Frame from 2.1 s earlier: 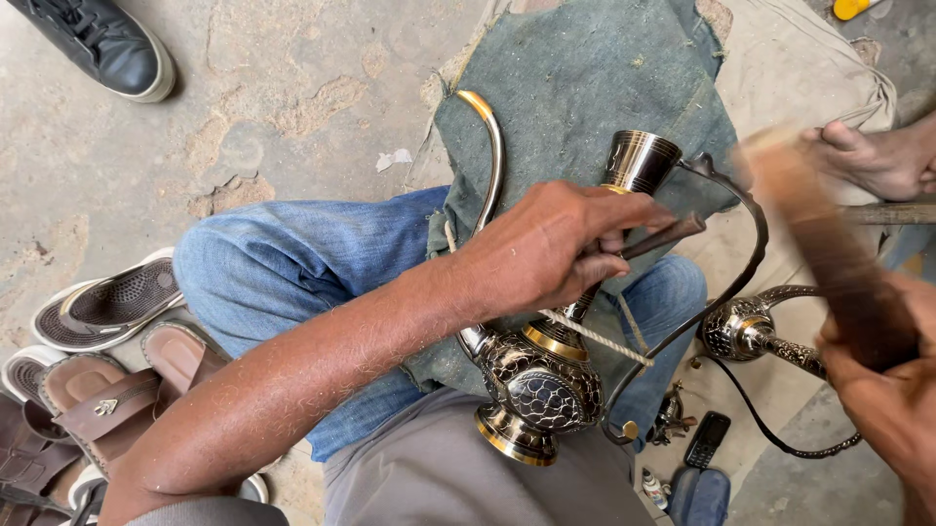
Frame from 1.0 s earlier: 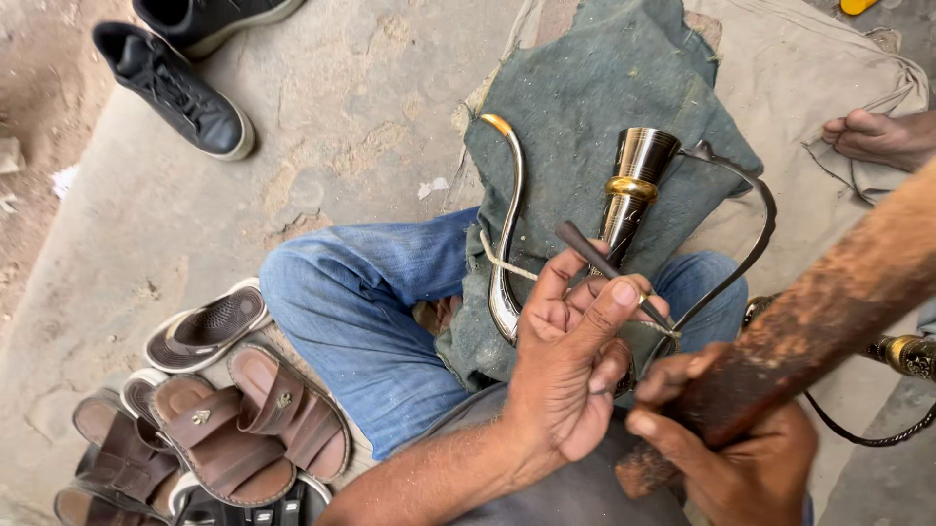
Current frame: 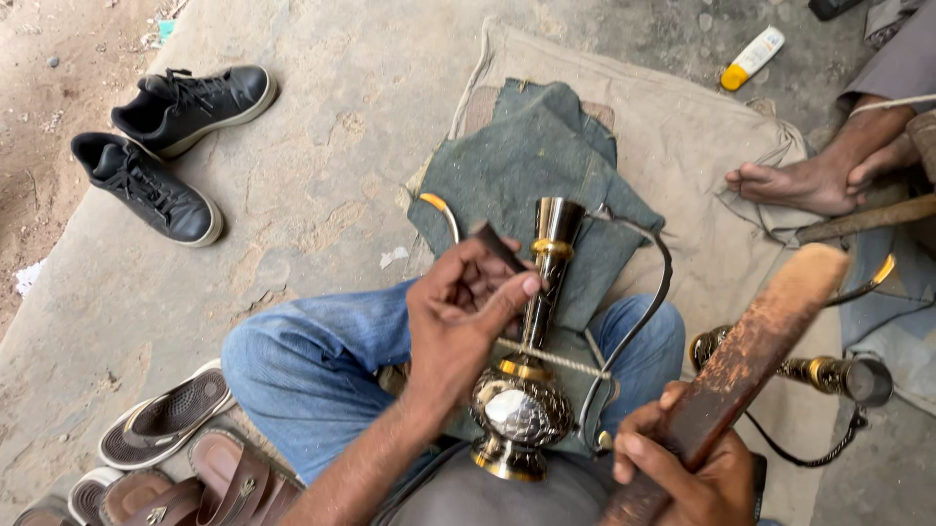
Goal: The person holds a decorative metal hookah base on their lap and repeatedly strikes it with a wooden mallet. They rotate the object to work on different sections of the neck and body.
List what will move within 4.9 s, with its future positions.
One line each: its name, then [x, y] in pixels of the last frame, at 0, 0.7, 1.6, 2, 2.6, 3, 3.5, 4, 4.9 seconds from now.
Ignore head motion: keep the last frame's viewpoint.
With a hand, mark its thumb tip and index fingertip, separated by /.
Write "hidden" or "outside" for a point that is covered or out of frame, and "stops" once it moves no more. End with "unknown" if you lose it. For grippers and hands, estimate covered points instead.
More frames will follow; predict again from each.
wooden mallet stick: [731, 380] [798, 283] [774, 251] [710, 144] [677, 315] [655, 353] [809, 265] [685, 80] [773, 159]
small metal chisel: [507, 257] [641, 158] [644, 164] [589, 172] [479, 179] [520, 176] [569, 150] [563, 154] [624, 148]
left hand: [533, 276]/[517, 241] [622, 185]/[649, 138] [626, 181]/[658, 138] [595, 196]/[611, 153] [501, 188]/[490, 172] [540, 187]/[526, 179] [573, 178]/[559, 148] [578, 176]/[559, 134] [603, 177]/[623, 134]
right hand: [629, 441]/[655, 390] [712, 336]/[732, 307] [726, 277]/[739, 247] [756, 230]/[774, 169] [656, 359]/[672, 324] [630, 377]/[646, 355] [730, 304]/[749, 269] [781, 165]/[771, 121] [754, 250]/[765, 241]

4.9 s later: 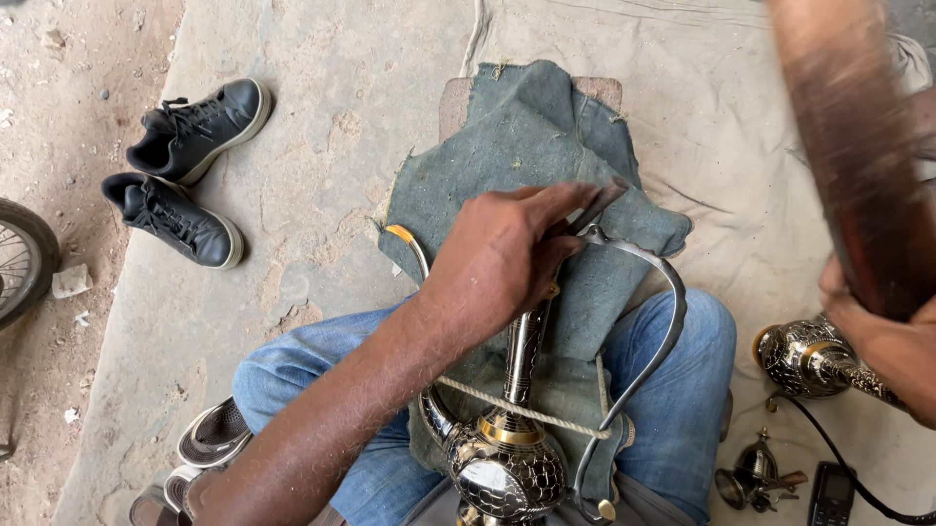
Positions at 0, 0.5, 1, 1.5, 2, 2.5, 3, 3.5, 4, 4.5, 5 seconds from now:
wooden mallet stick: [856, 161] [898, 317] [599, 75] [770, 39] outside outside [748, 138] outside [897, 228] outside outside
small metal chisel: [592, 209] [533, 191] [500, 195] [535, 200] [579, 208] [587, 218] [545, 203] [582, 187] [611, 196] [597, 200] [536, 182]
left hand: [569, 246]/[589, 191] [550, 229]/[546, 169] [528, 227]/[497, 179] [549, 246]/[524, 185] [560, 238]/[577, 174] [564, 250]/[590, 190] [547, 246]/[539, 182] [573, 227]/[577, 160] [589, 229]/[622, 163] [578, 239]/[594, 175] [554, 219]/[532, 162]
right hand: [827, 285]/[845, 273] [822, 330]/[848, 288] [747, 144]/[701, 58] [783, 167]/[736, 114] [866, 338]/[901, 335] [870, 356]/[919, 371] [776, 197]/[824, 199] [877, 242]/[918, 262] [823, 344]/[860, 326] [822, 306]/[850, 281] [807, 201]/[810, 164]

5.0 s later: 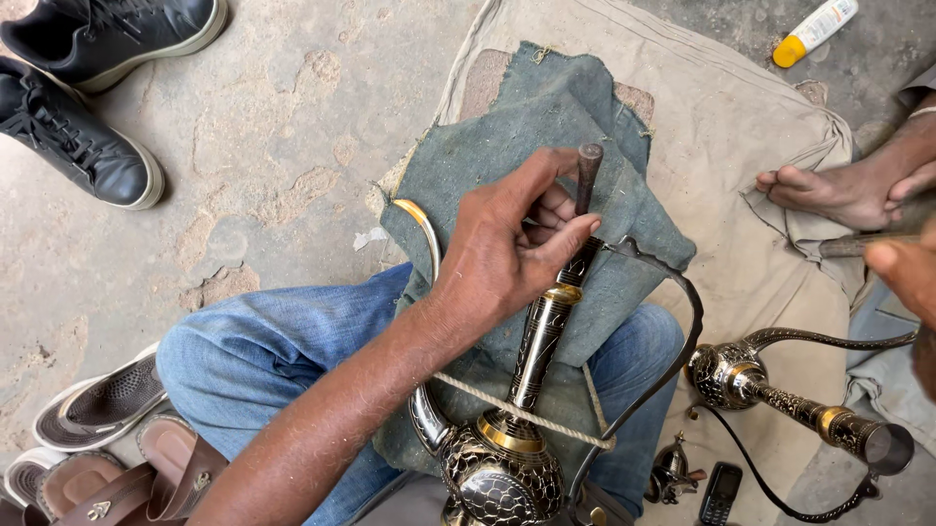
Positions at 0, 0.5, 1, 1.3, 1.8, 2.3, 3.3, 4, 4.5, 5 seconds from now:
wooden mallet stick: [926, 358] [697, 183] [762, 172] [914, 167] [854, 393] [912, 201] outside [828, 228] [892, 372] [666, 387]
small metal chisel: [585, 183] [586, 202] [596, 189] [614, 199] [579, 210] [589, 214] [639, 207] [581, 222] [531, 165] [593, 204]
left hand: [595, 225]/[588, 160] [596, 234]/[583, 171] [600, 236]/[593, 169] [613, 241]/[616, 178] [574, 253]/[577, 182] [592, 261]/[602, 202] [607, 244]/[650, 179] [567, 258]/[589, 202] [548, 211]/[545, 167] [595, 239]/[604, 184]
right hand: [778, 242]/[787, 209] [767, 212]/[763, 167] [783, 209]/[767, 153] [776, 228]/[774, 170] [811, 333]/[827, 276] [805, 320]/[820, 263] [847, 372]/[857, 314] [771, 242]/[763, 181] [803, 357]/[846, 325] [631, 420]/[645, 392]

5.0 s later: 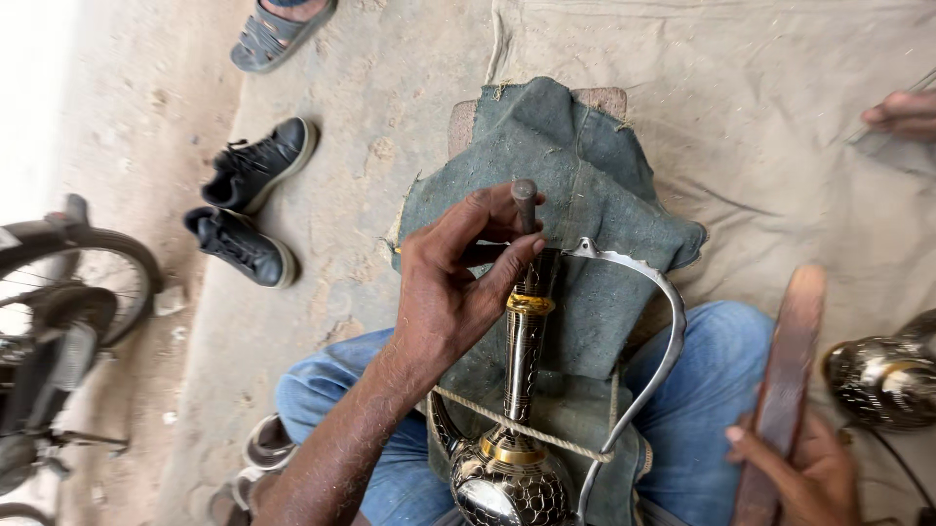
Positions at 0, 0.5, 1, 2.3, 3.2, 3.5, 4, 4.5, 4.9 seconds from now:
wooden mallet stick: [780, 394] [780, 185] [677, 233] [713, 247] [757, 470] [844, 431] [864, 430] [829, 318] [776, 267]
small metal chisel: [525, 213] [505, 216] [538, 226] [566, 243] [433, 328] [514, 326] [569, 330] [600, 312] [575, 315]
left hand: [538, 245]/[529, 192] [531, 244]/[504, 198] [543, 250]/[533, 195] [560, 275]/[565, 226] [453, 348]/[440, 331] [519, 366]/[515, 318] [553, 355]/[567, 306] [574, 343]/[607, 285] [560, 354]/[576, 299]
right hand: [736, 438]/[754, 402] [768, 310]/[774, 250] [745, 264]/[734, 211] [757, 315]/[753, 267] [716, 512]/[734, 474] [784, 503]/[806, 457] [781, 477]/[814, 446] [770, 420]/[797, 393] [754, 381]/[780, 341]

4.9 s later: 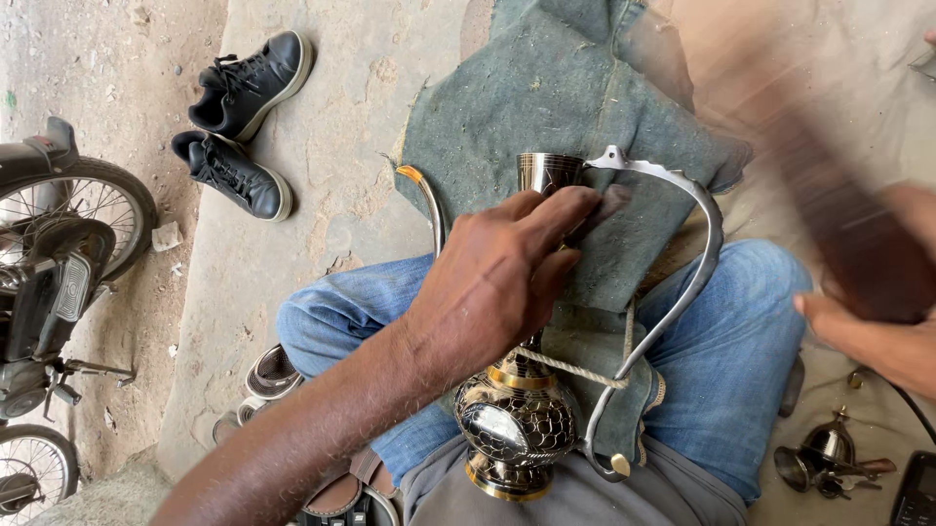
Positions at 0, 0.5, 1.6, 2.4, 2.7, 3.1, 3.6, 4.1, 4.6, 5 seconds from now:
wooden mallet stick: [812, 183] [733, 205] [825, 402] [917, 151] [713, 207] [688, 178] [789, 157] [777, 265] [830, 332] [706, 369]
small metal chisel: [597, 216] [577, 205] [654, 296] [569, 224] [529, 244] [523, 255] [542, 261] [596, 247] [627, 275] [615, 314]
left hand: [576, 260]/[600, 198] [565, 265]/[573, 205] [628, 263]/[648, 265] [555, 262]/[565, 197] [541, 269]/[516, 218] [543, 273]/[512, 234] [551, 282]/[537, 236] [575, 284]/[598, 225] [581, 277]/[636, 248] [565, 299]/[625, 287]
right hand: [770, 303]/[803, 263] [799, 324]/[790, 276] [702, 457]/[731, 448] [867, 340]/[887, 304] [844, 249]/[825, 171] [895, 301]/[834, 179] [848, 310]/[868, 289] [811, 355]/[849, 314] [758, 408]/[782, 383] [708, 446]/[734, 440]

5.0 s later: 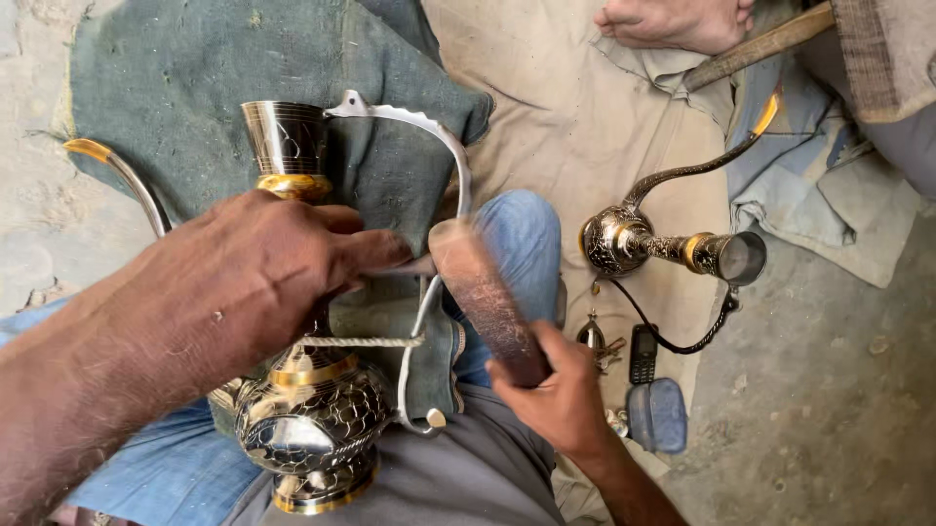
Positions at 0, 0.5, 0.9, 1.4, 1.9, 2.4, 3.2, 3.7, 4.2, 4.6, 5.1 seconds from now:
wooden mallet stick: [490, 304] [526, 283] [547, 271] [537, 300] [565, 284] [568, 89] [452, 118] [419, 53] [618, 273] [402, 159] [515, 99]
small metal chisel: [398, 269] [334, 312] [253, 366] [269, 306] [313, 181] [334, 173] [300, 187] [275, 206] [280, 219] [274, 216] [321, 201]
left hand: [344, 264]/[403, 241] outside/[425, 499] [296, 385]/[269, 344] [330, 320]/[283, 291] [319, 231]/[302, 160] [327, 219]/[330, 145] [317, 235]/[282, 164] [316, 234]/[262, 186] [318, 246]/[274, 213] [318, 245]/[266, 198] [332, 247]/[308, 185]
right hand: [502, 368]/[519, 356] [514, 315]/[528, 311] [514, 306]/[522, 300] [504, 320]/[514, 309] [523, 333]/[530, 249] [563, 245]/[570, 223] [523, 132]/[517, 95] [514, 128]/[482, 53] [551, 163]/[519, 85] [515, 208]/[452, 100] [545, 201]/[558, 190]

